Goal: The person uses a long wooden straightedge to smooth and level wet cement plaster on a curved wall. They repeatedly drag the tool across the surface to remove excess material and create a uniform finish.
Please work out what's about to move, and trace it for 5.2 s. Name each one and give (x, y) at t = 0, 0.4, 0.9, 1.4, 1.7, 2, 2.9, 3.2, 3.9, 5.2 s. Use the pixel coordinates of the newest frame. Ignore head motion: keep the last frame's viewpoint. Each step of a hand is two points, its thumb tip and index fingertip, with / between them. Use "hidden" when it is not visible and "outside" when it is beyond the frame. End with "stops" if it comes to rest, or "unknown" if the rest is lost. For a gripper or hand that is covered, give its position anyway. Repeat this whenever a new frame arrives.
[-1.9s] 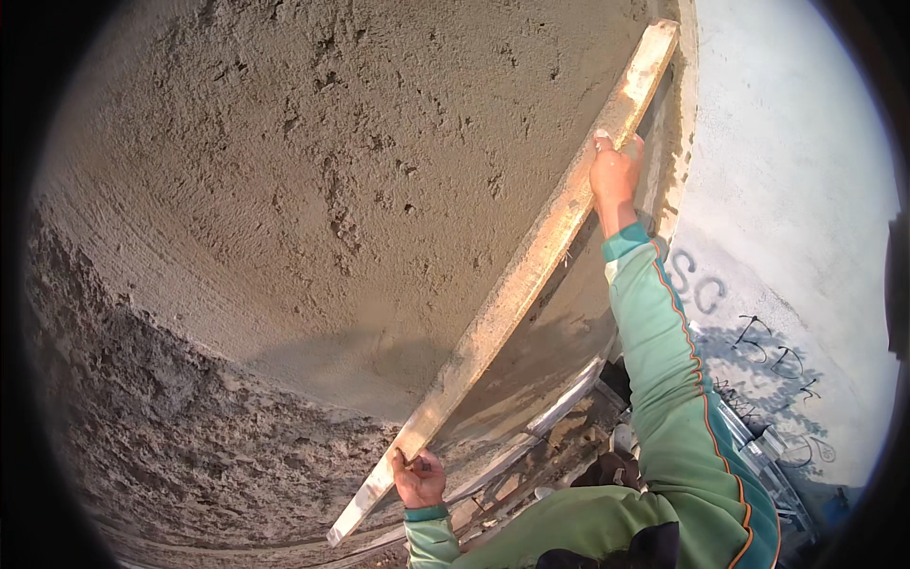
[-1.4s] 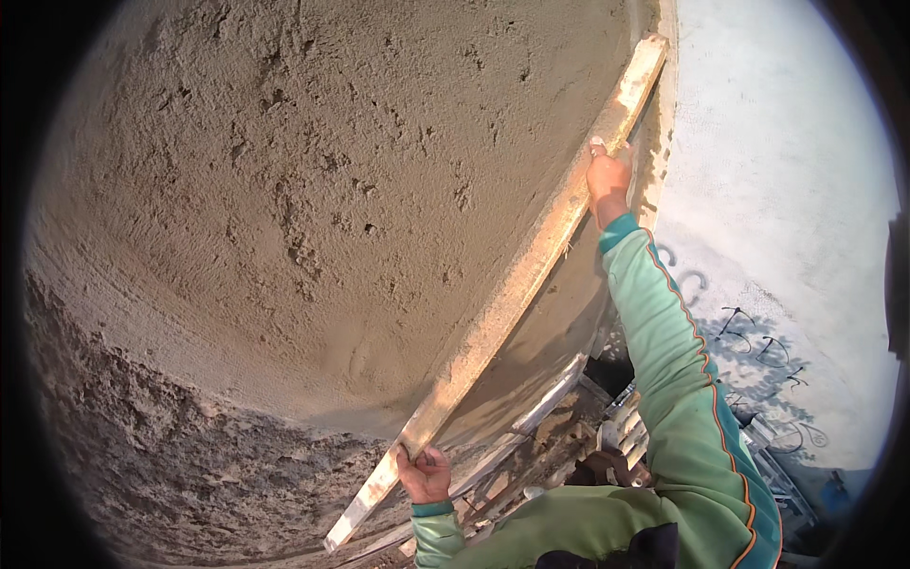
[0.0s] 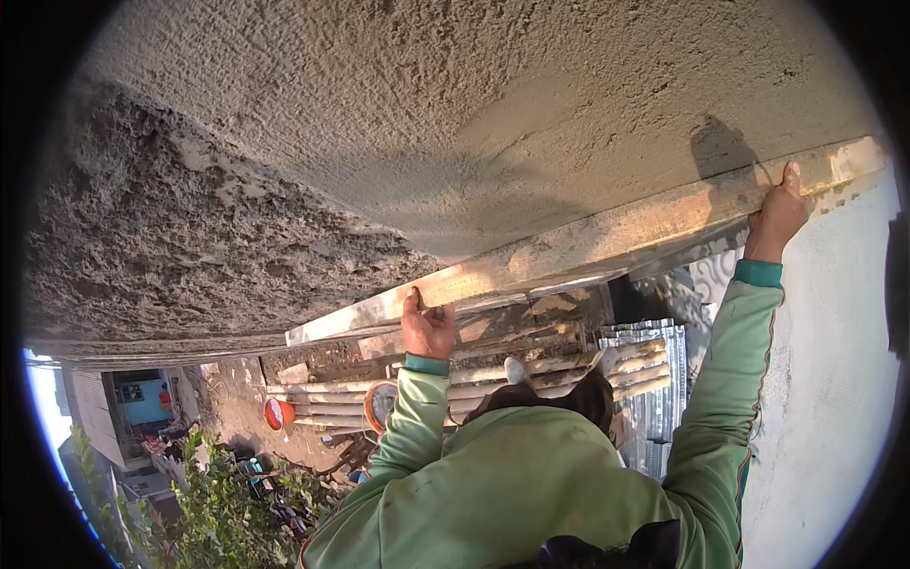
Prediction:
long wooden straightedge: (547, 256) (617, 236) (637, 236) (599, 242) (597, 251) (605, 252) (573, 259) (583, 257) (590, 263) (552, 277)
left hand: (414, 290)/(424, 288) (416, 291)/(427, 290) (437, 281)/(449, 281) (410, 293)/(419, 292) (402, 295)/(411, 297) (414, 289)/(424, 292) (397, 294)/(408, 298) (401, 297)/(410, 298) (420, 297)/(429, 302) (411, 301)/(421, 304)
right hand: (797, 165)/(784, 170) (763, 187)/(772, 189) (767, 198)/(774, 213) (724, 206)/(733, 220) (718, 218)/(722, 239) (727, 219)/(726, 235) (698, 224)/(705, 242) (694, 227)/(701, 243) (687, 236)/(693, 253) (675, 242)/(681, 246)

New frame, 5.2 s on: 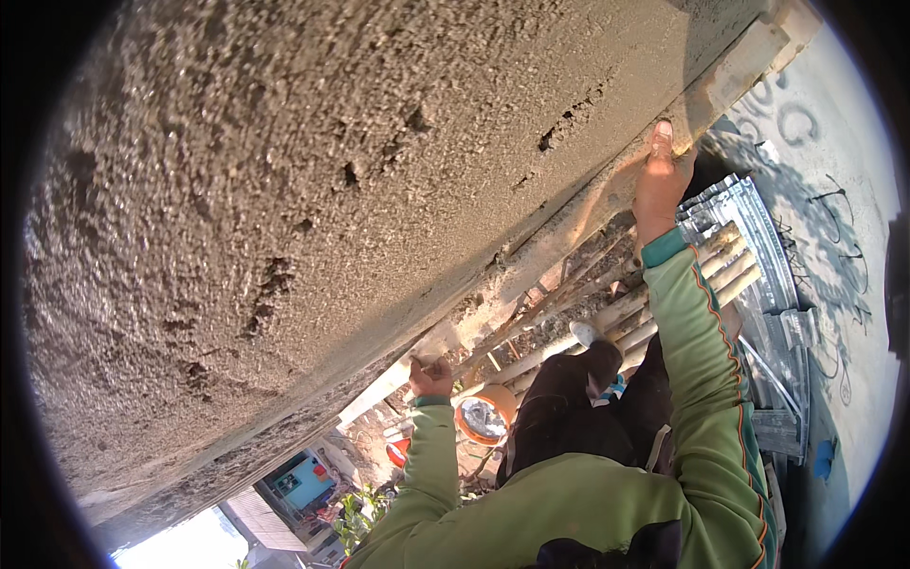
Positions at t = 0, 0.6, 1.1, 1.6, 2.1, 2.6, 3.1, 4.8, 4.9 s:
long wooden straightedge: (523, 270) (474, 296) (451, 380) (504, 392) (522, 385) (517, 376) (522, 367) (578, 201) (577, 202)
left hand: (411, 354)/(423, 351) (356, 392)/(361, 386) (313, 454)/(319, 442) (389, 452)/(398, 430) (412, 441)/(424, 420) (415, 422)/(427, 400) (408, 416)/(420, 395) (420, 331)/(428, 328) (420, 333)/(429, 329)
right hand: (667, 127)/(682, 122) (666, 110)/(678, 130) (656, 265)/(631, 237) (553, 276)/(551, 237) (601, 329)/(618, 269) (656, 332)/(652, 325) (658, 281)/(642, 277) (697, 98)/(713, 86) (696, 96)/(715, 81)

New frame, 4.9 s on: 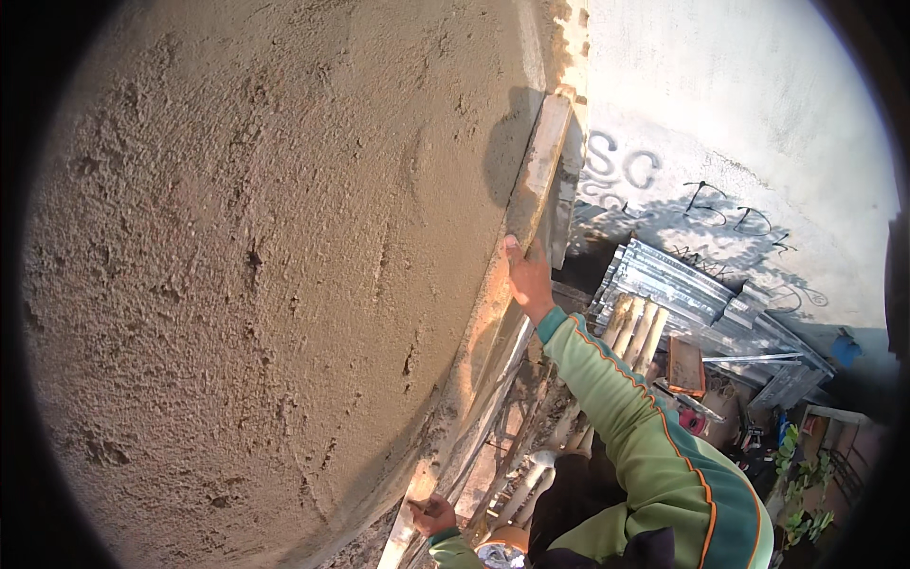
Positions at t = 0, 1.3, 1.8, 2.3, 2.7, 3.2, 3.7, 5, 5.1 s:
long wooden straightedge: (468, 370) (445, 388) (369, 394) hidden (310, 379) (451, 379) (476, 368) (475, 394) (472, 402)
left hand: (405, 502)/(410, 497) (383, 531)/(387, 519) outside/(350, 548) outside/(295, 567) (340, 560)/(351, 537) (395, 526)/(398, 508) (416, 497)/(422, 486) (415, 503)/(423, 499) (411, 512)/(418, 506)
right hand: (514, 251)/(523, 231) (506, 200)/(512, 209) (454, 19)/(482, 63) unknown

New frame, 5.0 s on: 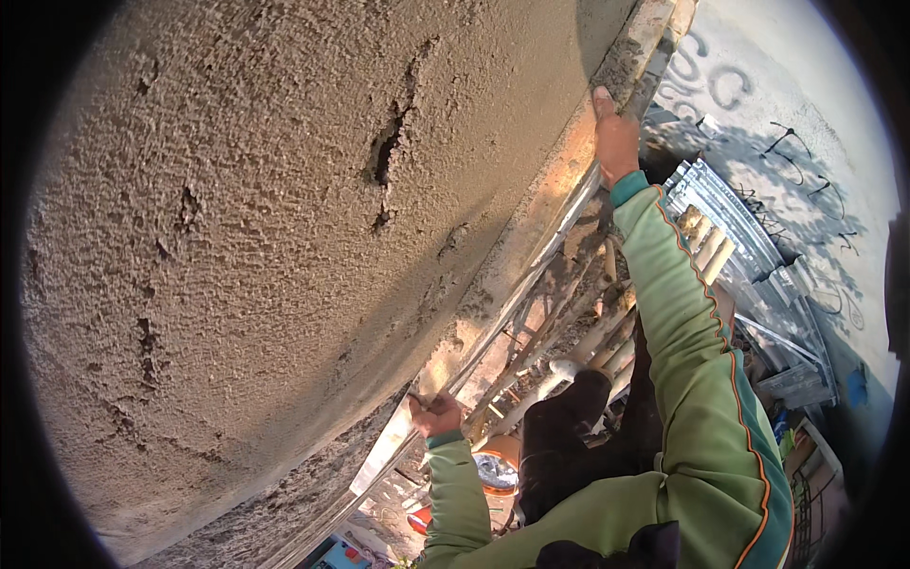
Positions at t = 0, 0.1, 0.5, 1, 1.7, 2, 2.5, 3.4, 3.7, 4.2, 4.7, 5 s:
long wooden straightedge: (503, 267) (498, 278) (495, 280) (482, 305) (481, 308) (500, 291) (489, 308) (500, 316) (515, 307) (526, 293) (527, 288) (516, 296)
left hand: (405, 398)/(415, 393) (398, 408)/(407, 402) (397, 409)/(405, 404) (394, 423)/(401, 416) (393, 422)/(405, 419) (410, 402)/(416, 398) (413, 408)/(423, 407) (432, 402)/(433, 396) (459, 372)/(461, 366) (468, 370)/(472, 364) (490, 340)/(492, 334) (476, 351)/(479, 345)
right hand: (573, 115)/(597, 118) (580, 119)/(602, 126) (570, 139)/(589, 133) (563, 157)/(582, 155) (562, 177)/(573, 178) (574, 160)/(582, 162) (568, 167)/(578, 161) (571, 204)/(563, 202) (578, 219)/(577, 222) (571, 222)/(573, 224) (560, 235)/(563, 235) (545, 252)/(546, 249)

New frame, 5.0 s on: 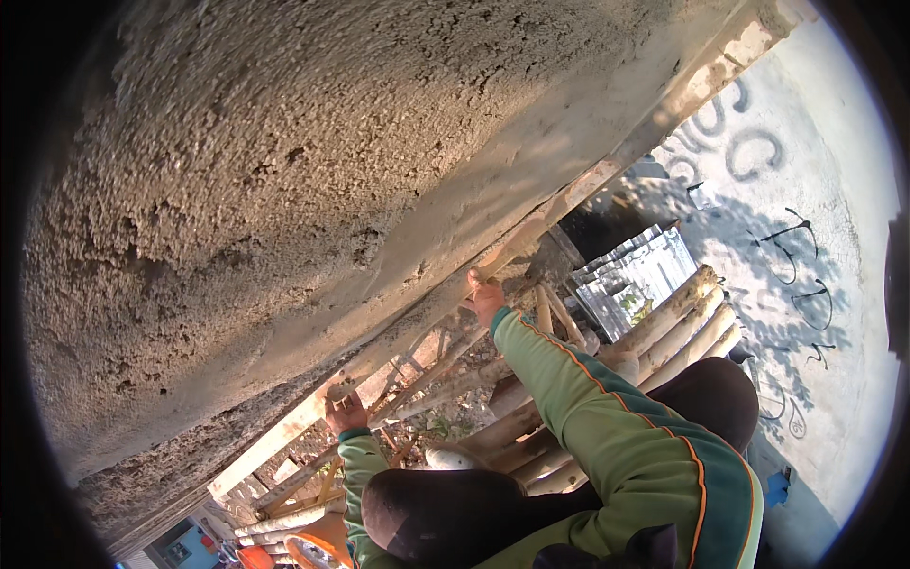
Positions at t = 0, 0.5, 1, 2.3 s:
long wooden straightedge: (402, 331) (424, 311) (427, 306) (440, 266)
left hand: (322, 397)/(330, 388) (353, 369)/(360, 360) (338, 379)/(345, 371) (321, 394)/(323, 384)
right hand: (468, 275)/(471, 271) (516, 232)/(513, 228) (507, 234)/(511, 237) (704, 48)/(687, 38)

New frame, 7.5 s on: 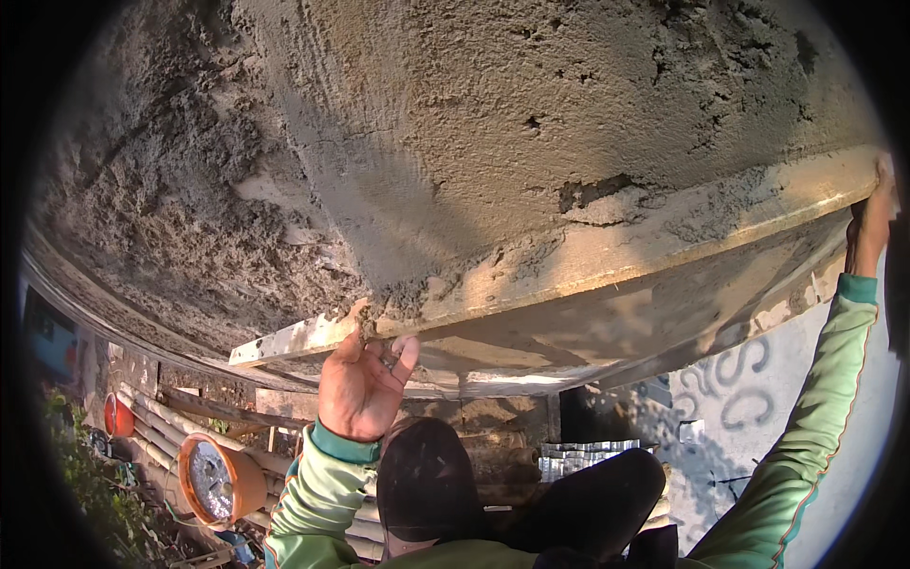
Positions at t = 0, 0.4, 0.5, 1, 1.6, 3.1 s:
long wooden straightedge: (569, 265) (546, 226) (557, 249) (554, 363) (525, 372) (448, 380)
left hand: (356, 320)/(383, 306) (348, 288)/(386, 261) (341, 314)/(375, 284) (382, 376)/(404, 356) (361, 381)/(382, 364) (369, 377)/(397, 361)

